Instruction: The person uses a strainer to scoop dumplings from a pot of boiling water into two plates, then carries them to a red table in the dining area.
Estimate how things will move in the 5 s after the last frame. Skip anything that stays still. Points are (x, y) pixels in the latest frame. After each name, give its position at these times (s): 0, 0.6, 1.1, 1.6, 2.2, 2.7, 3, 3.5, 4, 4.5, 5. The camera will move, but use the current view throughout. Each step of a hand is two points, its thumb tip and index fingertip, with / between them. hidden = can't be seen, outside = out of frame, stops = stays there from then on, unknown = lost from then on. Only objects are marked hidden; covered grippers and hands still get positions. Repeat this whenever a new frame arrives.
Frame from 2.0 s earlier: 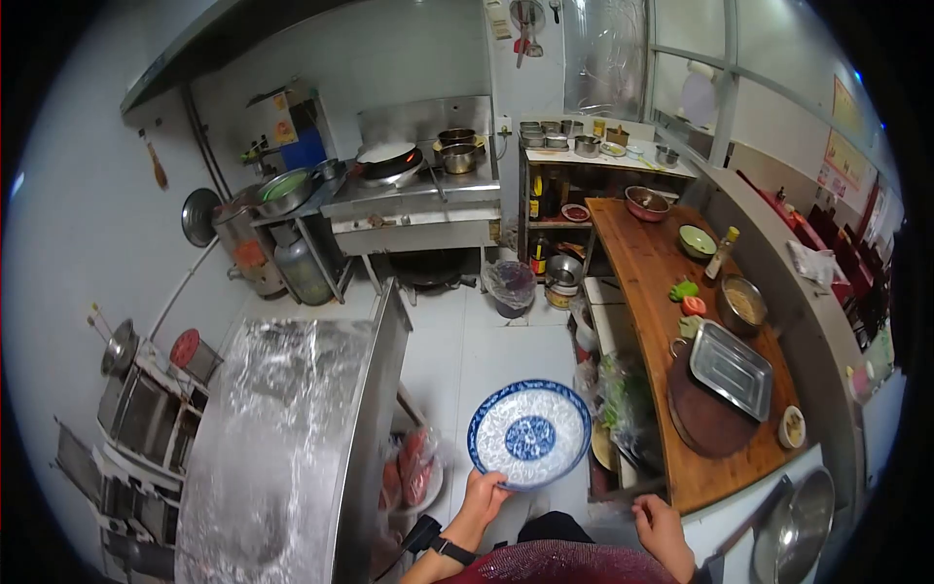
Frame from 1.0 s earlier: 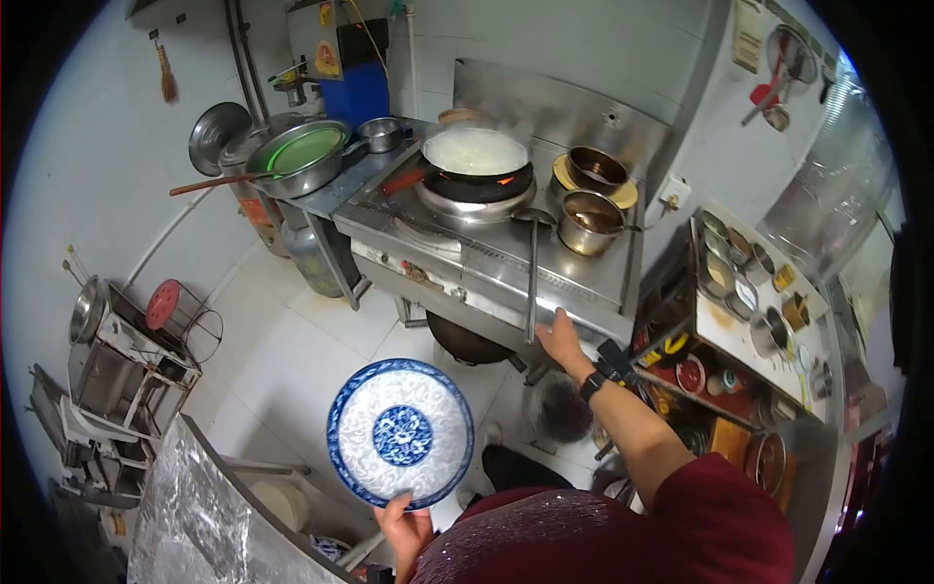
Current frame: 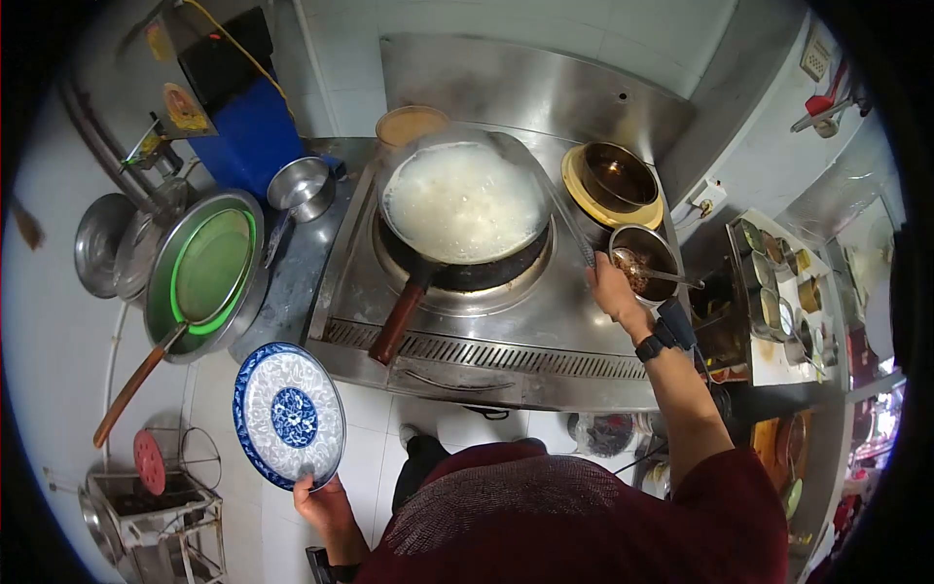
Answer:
blue and white patterned plate: (290, 418) (264, 371) (263, 384) (271, 387) (283, 397) (270, 371) (252, 358) (243, 354) (246, 357) (273, 344) (291, 339)
long-handled metal ladle: (572, 226) (509, 231) (506, 240) (507, 249) (603, 316) (591, 340) (591, 340) (591, 340) (591, 340) (586, 339) (596, 338)
left hand: (307, 477)/(296, 451) (258, 427)/(261, 406) (265, 444)/(265, 420) (274, 446)/(272, 420) (293, 463)/(283, 432) (250, 430)/(253, 398) (222, 414)/(232, 384) (216, 405)/(230, 379) (222, 408)/(233, 381) (251, 404)/(260, 375) (268, 407)/(271, 370)
right hand: (590, 269)/(597, 264) (528, 281)/(527, 290) (532, 280)/(527, 291) (552, 295)/(543, 306) (621, 414)/(616, 407) (562, 470)/(554, 466) (412, 401)/(409, 398) (405, 394)/(407, 391) (393, 388)/(392, 387) (603, 427)/(620, 409) (602, 450)/(600, 459)

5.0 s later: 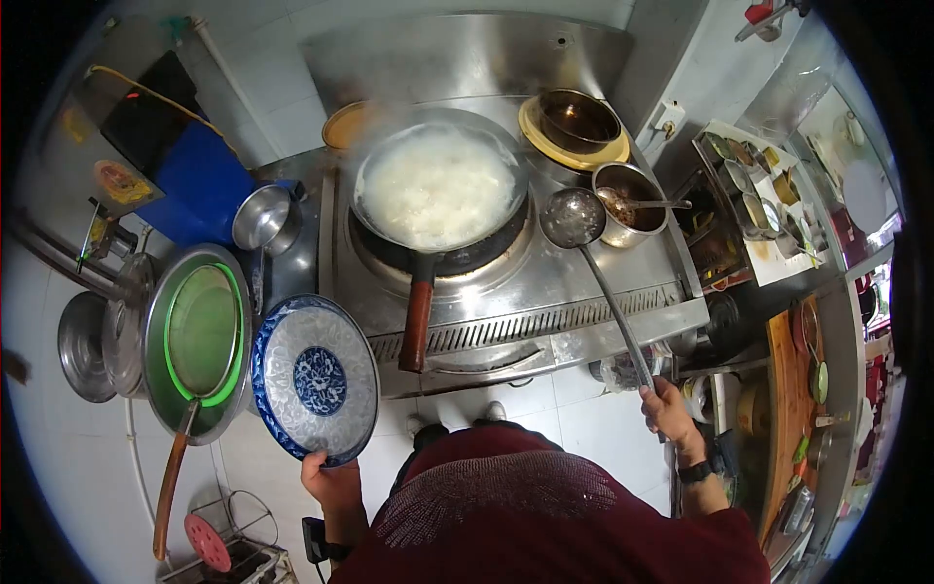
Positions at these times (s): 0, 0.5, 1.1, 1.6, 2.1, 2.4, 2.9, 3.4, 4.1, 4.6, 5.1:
blue and white patterned plate: (317, 380) (280, 386) (269, 400) (276, 409) (276, 412) (276, 411) (276, 411) (277, 412) (281, 405) (285, 400) (286, 411)
long-handled metal ladle: (601, 280) (537, 184) (494, 189) (477, 211) (469, 222) (482, 203) (545, 174) (514, 205) (487, 217) (543, 166) (484, 201)
left hand: (320, 456)/(308, 417) (287, 456)/(277, 422) (281, 469)/(272, 437) (288, 476)/(279, 443) stops
right hand: (643, 387)/(643, 395) (572, 284)/(579, 276) (525, 262)/(530, 252) (514, 272)/(513, 264) (534, 292)/(525, 277) (563, 291)/(556, 263) (592, 242)/(595, 227) (576, 282)/(578, 272) (567, 298)/(563, 282) (584, 233)/(581, 211) (532, 270)/(532, 264)

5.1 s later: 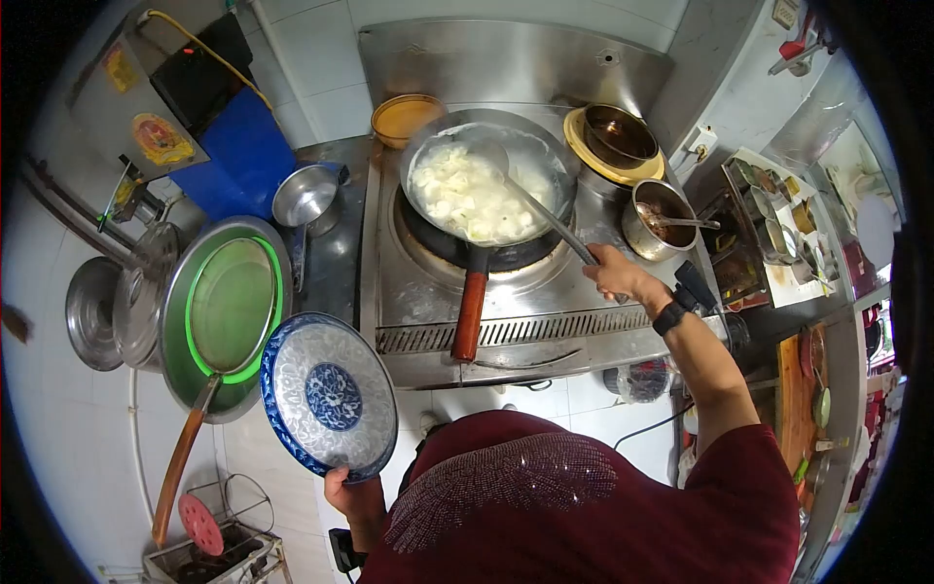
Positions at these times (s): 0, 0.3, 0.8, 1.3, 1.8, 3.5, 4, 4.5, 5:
blue and white patterned plate: (330, 396) (333, 396) (347, 402) (377, 407) (397, 414) hidden hidden (564, 311) (396, 383)
long-handled metal ladle: (534, 204) (530, 211) (522, 225) (528, 220) (536, 223) (622, 268) stops
wire strainer with metal handle: hidden hidden hidden hidden hidden hidden (782, 30) (690, 48) (538, 114)
left hand: (340, 469)/(333, 434) (344, 470)/(336, 434) (362, 476)/(351, 438) (389, 484)/(372, 442) (415, 490)/(393, 449) unknown
right hand: (588, 272)/(586, 267) (589, 281)/(585, 272) (600, 295)/(590, 278) (613, 294)/(603, 279) (626, 296)/(616, 285) unknown

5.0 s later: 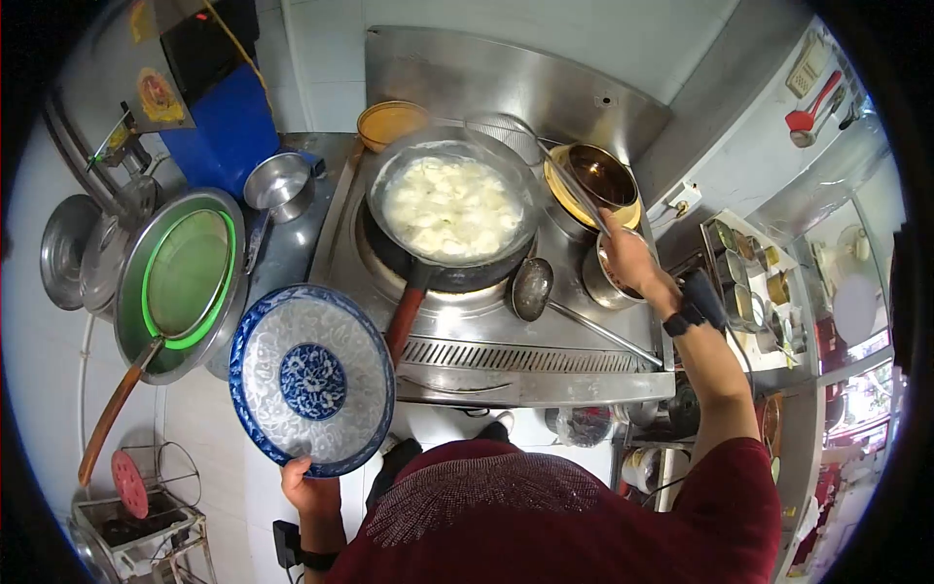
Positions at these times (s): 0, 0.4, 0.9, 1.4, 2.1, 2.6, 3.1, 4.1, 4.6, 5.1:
blue and white patterned plate: (312, 381) (267, 379) (277, 365) (284, 364) (304, 352) (307, 331) (317, 305) (330, 294) (336, 288) (358, 245)
wire strainer with metal handle: (509, 142) (493, 155) (485, 182) (455, 194) (448, 202) (469, 201) (477, 190) (476, 216) (476, 214) (389, 200)
scoop of white dumplings: hidden hidden hidden (440, 198) (434, 204) (457, 198) (460, 187) (464, 217) (463, 214) (371, 218)
left hand: (301, 462)/(295, 419) (261, 450)/(259, 415) (269, 437)/(266, 402) (277, 438)/(273, 402) (288, 424)/(284, 385) (286, 394)/(281, 361) (291, 358)/(291, 337) unknown
right hand: (609, 242)/(608, 212) (579, 240)/(581, 216) (568, 263)/(561, 255) (537, 271)/(527, 264) (544, 274)/(533, 265) (574, 278)/(563, 271) (591, 282)/(579, 273) (589, 302)/(577, 292) (599, 305)/(586, 293) (590, 331)/(569, 300)

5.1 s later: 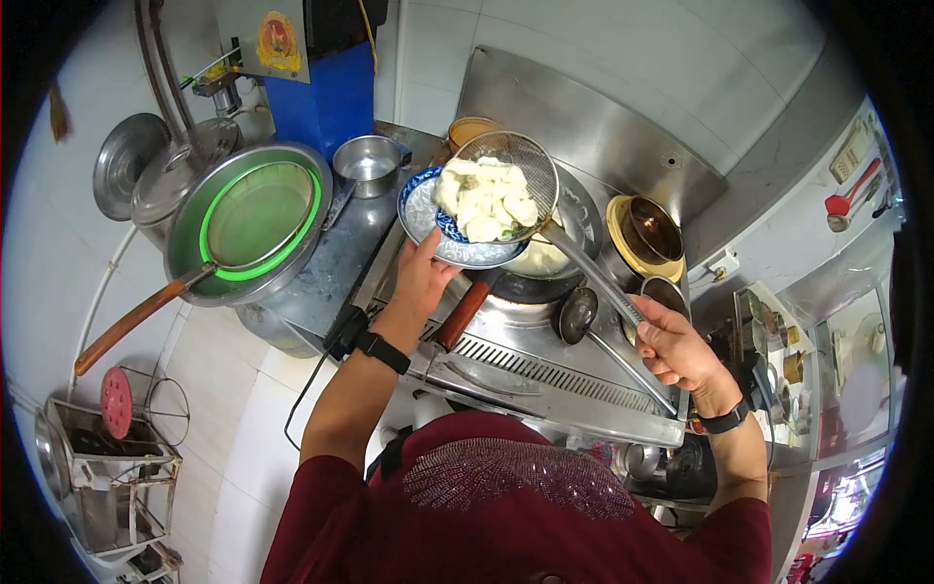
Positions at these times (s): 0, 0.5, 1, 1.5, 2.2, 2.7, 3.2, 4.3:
blue and white patterned plate: (455, 222) (452, 232) (427, 246) (397, 277) (385, 286) hidden hidden (397, 279)
wire strainer with metal handle: (504, 187) (484, 165) (569, 170) (568, 205) (538, 235) (556, 221) (572, 196) (556, 230)
scoop of white dumplings: (485, 197) (453, 233) (426, 248) (395, 280) (384, 288) hidden hidden (397, 282)
scoop of white dumplings: hidden hidden hidden hidden (518, 231) (542, 219) (558, 194) (541, 227)
left hand: (438, 233)/(434, 220) (421, 252)/(420, 237) (386, 272)/(398, 256) (347, 308)/(365, 292) (335, 319)/(352, 303) unknown
right hand: (643, 326)/(627, 303) (631, 338)/(631, 295) (638, 289)/(634, 272) (630, 288)/(633, 272) (625, 304)/(614, 297) (642, 303)/(631, 294) (664, 297)/(653, 286) (643, 319)/(633, 310)

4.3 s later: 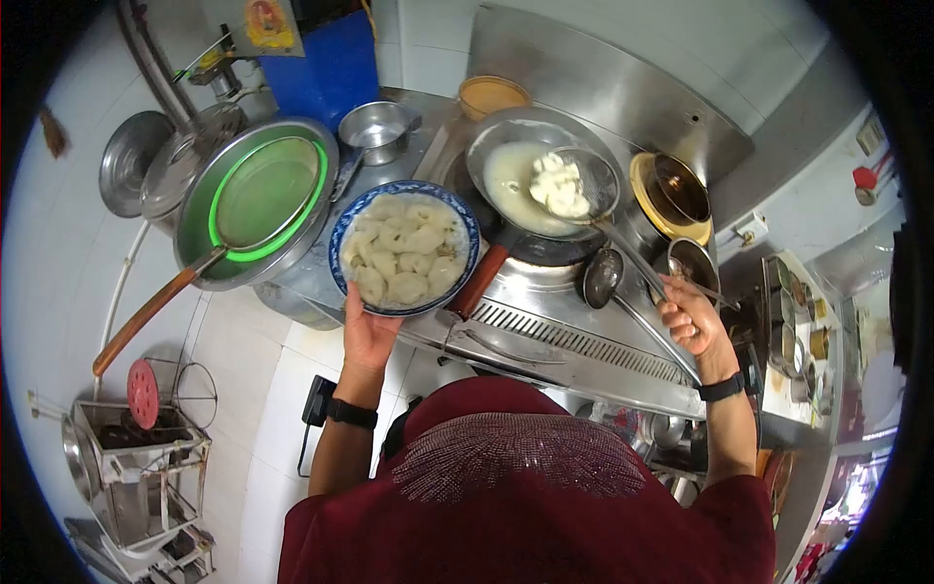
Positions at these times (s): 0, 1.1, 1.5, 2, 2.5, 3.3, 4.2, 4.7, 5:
blue and white patterned plate: (404, 248) (422, 221) (426, 213) (419, 217) (417, 233) hidden hidden hidden (408, 260)
wire strainer with metal handle: (575, 188) (559, 152) (475, 150) (456, 130) (555, 111) (557, 166) (548, 187) (595, 153) (624, 100)
scoop of white dumplings: (404, 251) (420, 225) (418, 224) (410, 228) (410, 242) hidden hidden hidden (402, 266)
scoop of white dumplings: (559, 185) (535, 150) (453, 162) (438, 196) (435, 222) hidden hidden hidden (423, 252)
scoop of white dumplings: hidden hidden hidden (539, 180) (539, 180) (539, 180) (545, 181) (602, 150) (637, 100)
left hand: (351, 281)/(374, 263) (375, 249)/(394, 234) (382, 235)/(402, 217) (372, 248)/(390, 229) (365, 267)/(389, 246) unknown
right hand: (671, 288)/(661, 276) (682, 305)/(667, 284) (648, 317)/(634, 285) (631, 320)/(628, 274) (656, 263)/(650, 239) (621, 259)/(617, 244) (638, 273)/(637, 272) (676, 254)/(674, 252) (709, 234)/(701, 227)

